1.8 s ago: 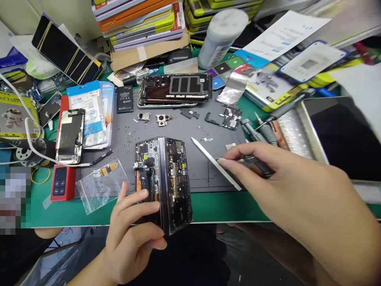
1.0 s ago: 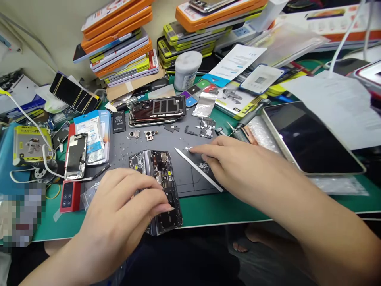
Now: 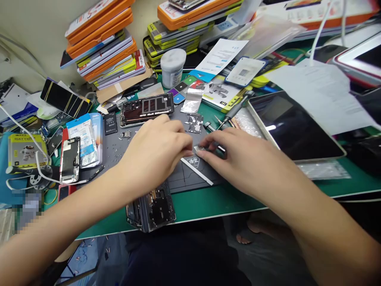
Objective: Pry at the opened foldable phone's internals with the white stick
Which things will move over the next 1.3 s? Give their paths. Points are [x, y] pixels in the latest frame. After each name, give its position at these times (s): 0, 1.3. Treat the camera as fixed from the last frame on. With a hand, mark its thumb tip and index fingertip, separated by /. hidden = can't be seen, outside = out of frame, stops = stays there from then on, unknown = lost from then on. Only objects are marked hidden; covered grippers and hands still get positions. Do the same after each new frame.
left hand: [191, 150]/[185, 152] [166, 151]/[169, 147]

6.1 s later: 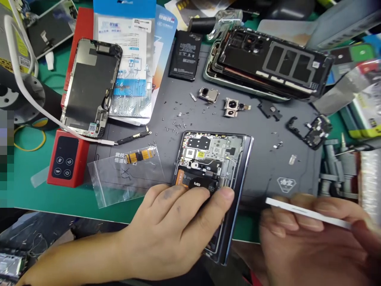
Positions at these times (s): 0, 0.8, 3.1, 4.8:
opened foldable phone: [211, 191] [209, 188] [226, 194] [223, 194]
white pry stick: [316, 215] [328, 222] hidden [284, 180]
left hand: [200, 220]/[227, 194] [194, 219]/[219, 192] [191, 217]/[233, 188] [188, 216]/[234, 188]

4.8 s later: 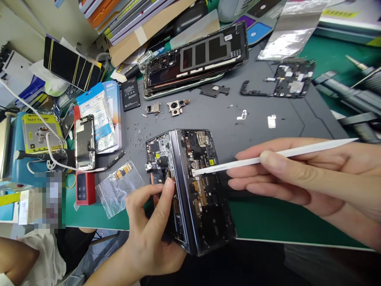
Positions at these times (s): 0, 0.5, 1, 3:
white pry stick: [275, 156] [279, 161] [284, 168] [274, 187]

